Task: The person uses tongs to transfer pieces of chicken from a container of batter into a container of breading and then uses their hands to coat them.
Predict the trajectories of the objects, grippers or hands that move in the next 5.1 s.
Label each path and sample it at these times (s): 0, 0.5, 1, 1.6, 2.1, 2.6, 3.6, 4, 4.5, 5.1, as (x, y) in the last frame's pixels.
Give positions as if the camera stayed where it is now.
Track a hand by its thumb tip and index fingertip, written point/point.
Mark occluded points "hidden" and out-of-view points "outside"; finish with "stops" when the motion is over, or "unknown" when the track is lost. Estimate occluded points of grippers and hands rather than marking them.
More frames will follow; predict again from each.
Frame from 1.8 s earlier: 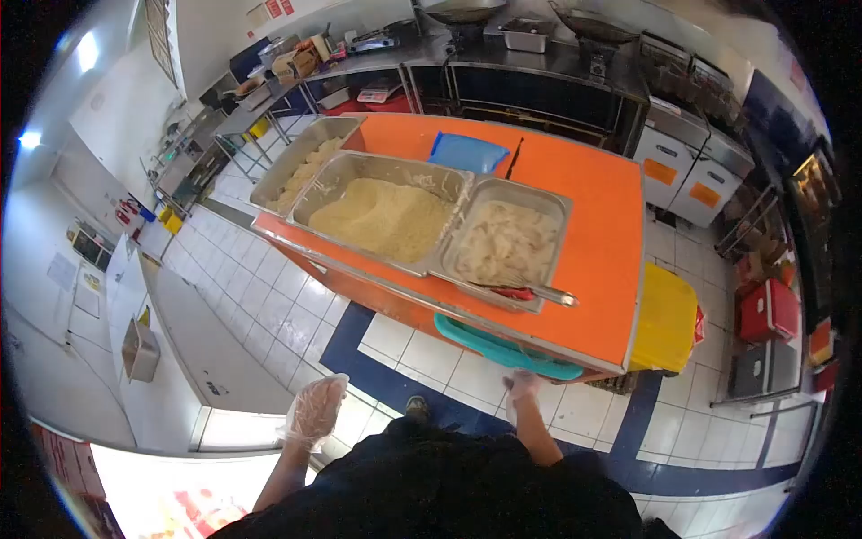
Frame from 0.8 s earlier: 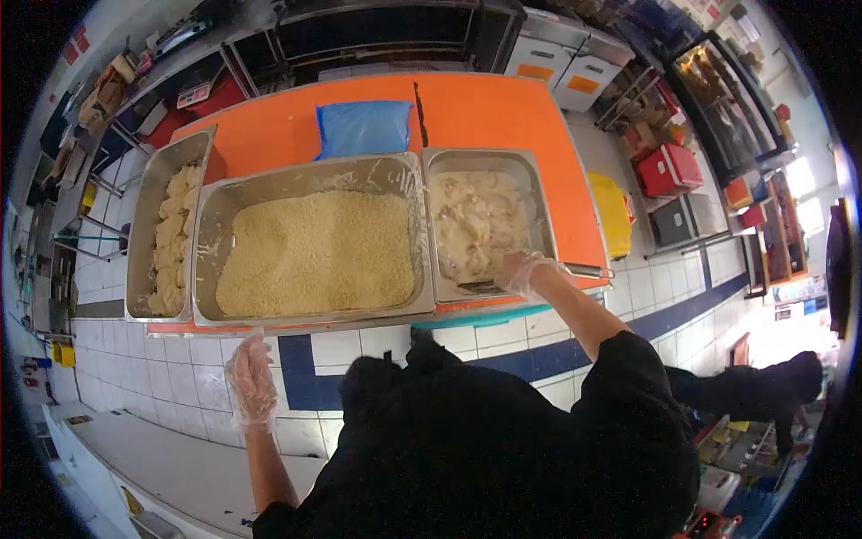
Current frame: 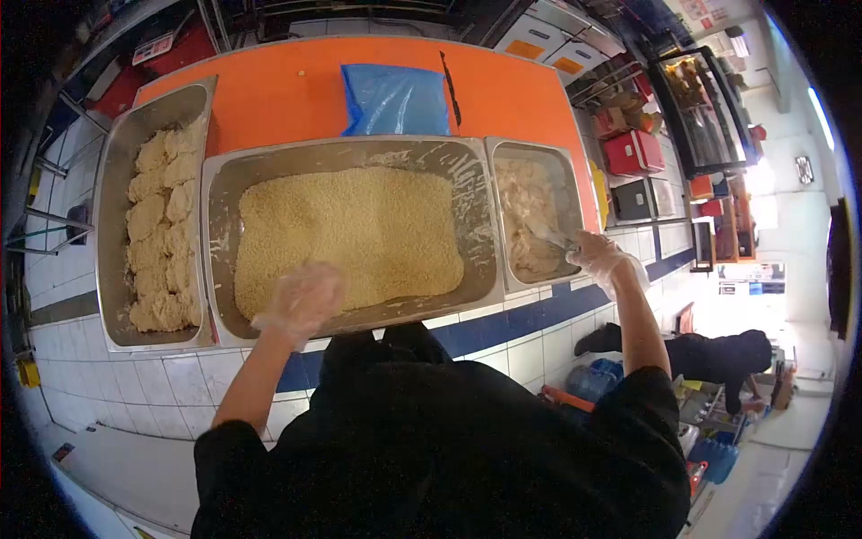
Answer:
metal tongs with red grips: (555, 239) (548, 245) (551, 229) (585, 225) (625, 204) (532, 180) (571, 185) (537, 208) (566, 213) (570, 200)
battered chicken piece: hidden hidden hidden (544, 200) (586, 189) (519, 172) (552, 171) (515, 200) (542, 202) (544, 185)
left hand: (333, 280)/(326, 282) (330, 270)/(329, 253) (272, 294)/(265, 283) (271, 290)/(262, 282) (266, 290)/(260, 281) (266, 294)/(260, 289) (269, 289)/(261, 287) (268, 293)/(263, 291) (265, 292)/(262, 292) (265, 293)/(260, 299)
right hand: (569, 260)/(575, 252) (556, 275)/(557, 261) (571, 253)/(574, 252) (605, 252)/(603, 252) (651, 236)/(648, 241) (553, 223)/(543, 209) (592, 211)/(587, 207) (551, 216)/(549, 210) (583, 221)/(579, 229) (589, 220)/(588, 211)

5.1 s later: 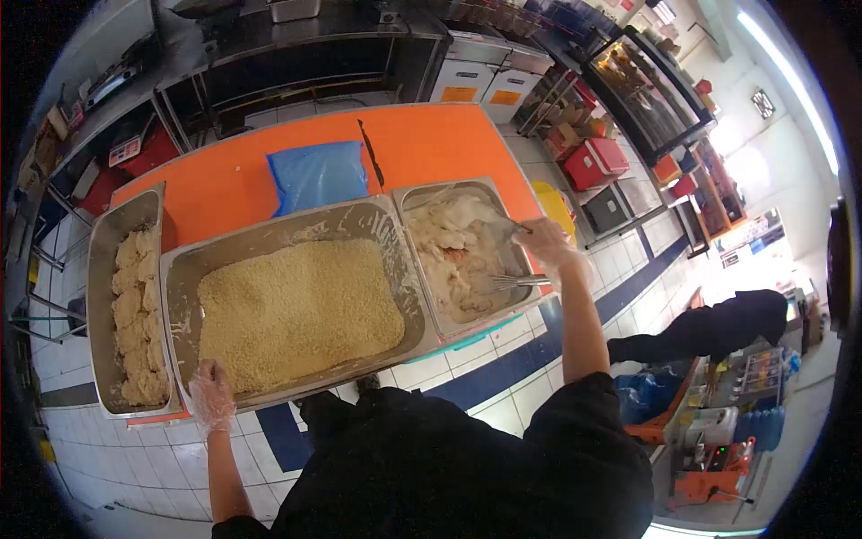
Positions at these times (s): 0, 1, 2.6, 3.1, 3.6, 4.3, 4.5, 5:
metal tongs with red grips: (501, 226) (499, 229) (480, 225) (528, 216) (508, 266) (485, 255) (522, 239) (514, 209)
battered chicken piece: (467, 220) (456, 203) (309, 318) stops
battered chicken piece: hidden hidden (450, 226) (478, 210) (467, 266) (454, 240) (474, 225) (458, 195)
right hand: (520, 240)/(519, 232) (532, 269)/(526, 262) (506, 238)/(494, 225) (554, 231)/(554, 239) (535, 276)/(532, 277) (503, 274)/(504, 264) (545, 260)/(541, 255) (553, 236)/(545, 223)

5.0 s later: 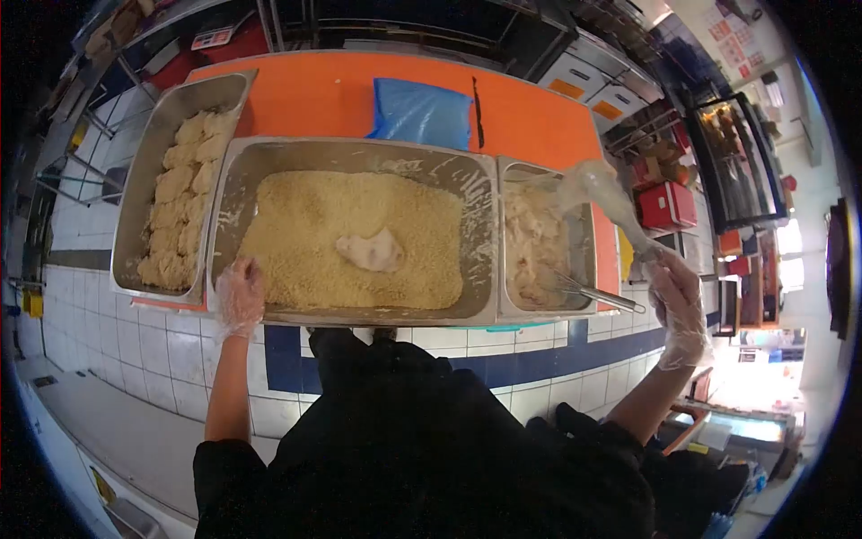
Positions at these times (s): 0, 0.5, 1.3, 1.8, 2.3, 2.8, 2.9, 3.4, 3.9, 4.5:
metal tongs with red grips: (626, 222) (484, 221) (556, 202) (592, 222) (549, 291) (556, 271) (551, 256) (616, 260) (577, 272) (587, 274)
battered chicken piece: (576, 187) (369, 220) stops
battered chicken piece: hidden hidden hidden hidden hidden (534, 256) (528, 240) (562, 230) (541, 254) (548, 259)
right hand: (653, 262)/(647, 247) (511, 248)/(509, 228) (571, 217)/(570, 215) (611, 238)/(615, 240) (574, 311)/(576, 301) (569, 293)/(570, 291) (568, 276)/(565, 272) (633, 288)/(633, 283) (601, 306)/(585, 290) (607, 289)/(603, 283)

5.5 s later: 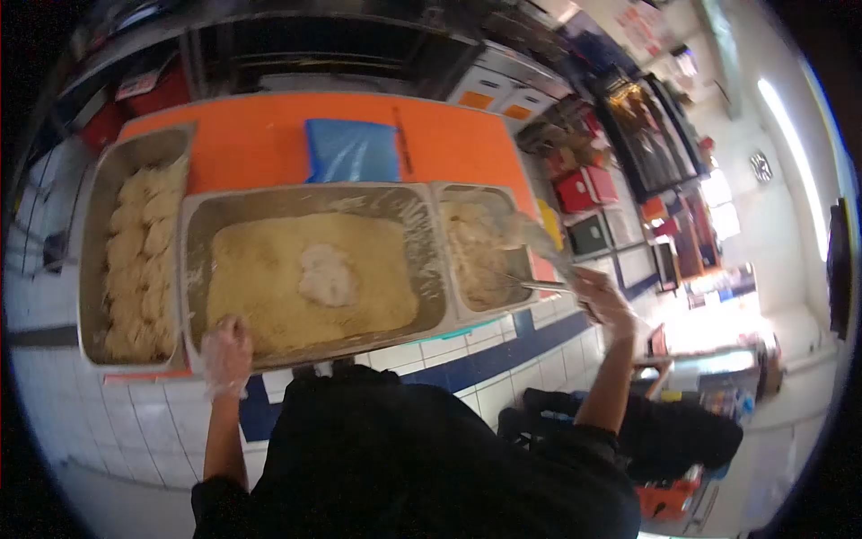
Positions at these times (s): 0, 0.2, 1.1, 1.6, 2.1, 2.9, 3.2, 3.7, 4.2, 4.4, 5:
metal tongs with red grips: (550, 252) (538, 237) (506, 239) (475, 204) (523, 221) (524, 274) (497, 269) (494, 264) (483, 254) (481, 250) (542, 241)
battered chicken piece: (510, 232) (477, 214) (290, 294) stops
battered chicken piece: hidden hidden hidden hidden hidden hidden hidden hidden hidden (460, 251) (502, 240)
right hand: (571, 279)/(565, 273) (567, 270)/(556, 260) (522, 264)/(528, 256) (498, 214)/(493, 206) (547, 230)/(551, 233) (545, 290)/(544, 282) (517, 282)/(519, 274) (522, 280)/(521, 272) (515, 267)/(503, 255) (510, 260)/(504, 249) (569, 252)/(566, 251)

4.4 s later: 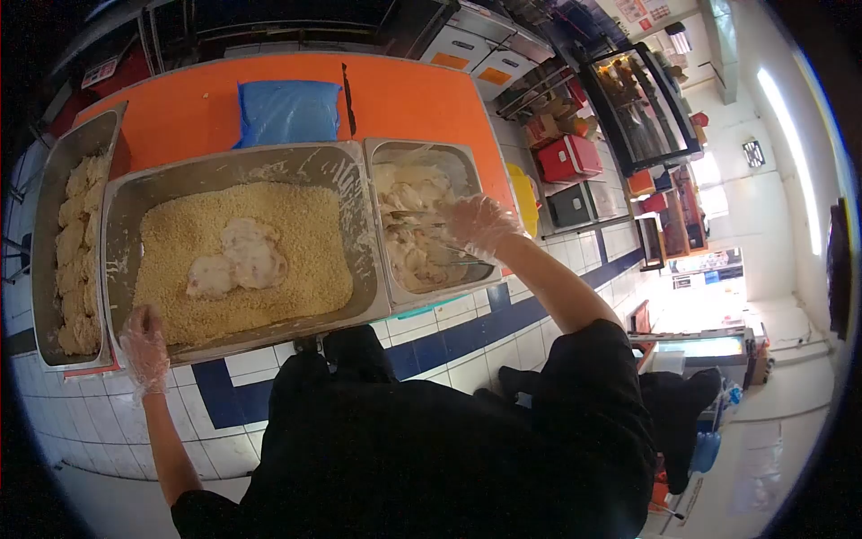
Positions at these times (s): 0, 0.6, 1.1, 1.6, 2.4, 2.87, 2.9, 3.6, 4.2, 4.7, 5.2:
metal tongs with red grips: (424, 218) (499, 208) (443, 255) (437, 237) (448, 235) (430, 244) (439, 234) (461, 232) (365, 231) (454, 203) (411, 167)
battered chicken piece: (399, 220) (447, 206) (414, 250) (418, 232) (408, 233) (404, 235) (405, 221) (422, 220) (302, 208) (245, 298) (245, 298)
right hand: (460, 230)/(453, 217) (534, 222)/(531, 220) (462, 271)/(470, 263) (470, 260)/(470, 253) (474, 264)/(473, 247) (464, 266)/(465, 259) (471, 265)/(471, 258) (491, 262)/(491, 267) (425, 249)/(416, 243) (483, 215)/(485, 213) (435, 182)/(436, 172)

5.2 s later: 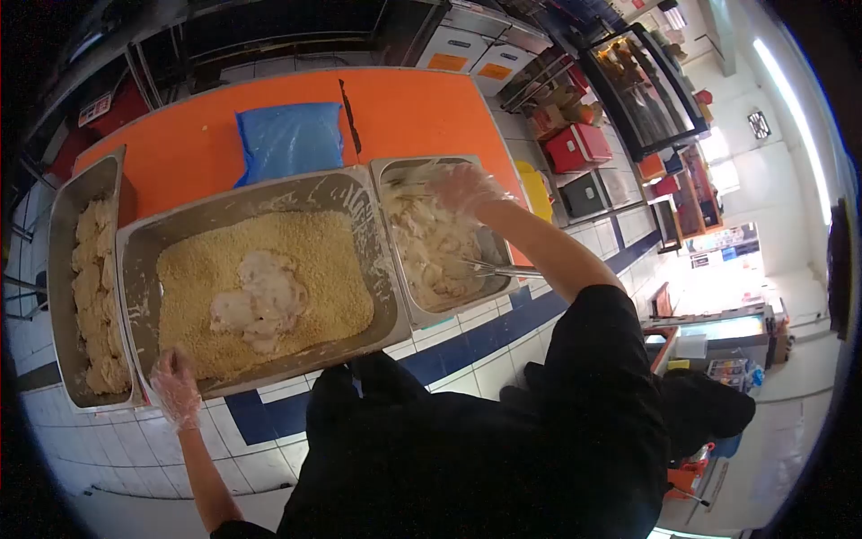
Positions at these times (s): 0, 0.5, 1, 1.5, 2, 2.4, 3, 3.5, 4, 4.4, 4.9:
metal tongs with red grips: (420, 185) (456, 194) (518, 194) (493, 220) (463, 218) (507, 185) (469, 252) (494, 249) (363, 234) (342, 243) (432, 197)
battered chicken piece: hidden (426, 198) (476, 201) (463, 237) (444, 235) (464, 190) (422, 236) (456, 226) (291, 225) (214, 277) (214, 277)
right hand: (445, 198)/(445, 187) (494, 202)/(488, 192) (557, 201)/(558, 200) (518, 233)/(516, 226) (491, 212)/(492, 206) (547, 196)/(541, 190) (500, 271)/(498, 271) (518, 266)/(520, 278) (412, 262)/(407, 263) (373, 267)/(371, 241) (464, 214)/(465, 207)

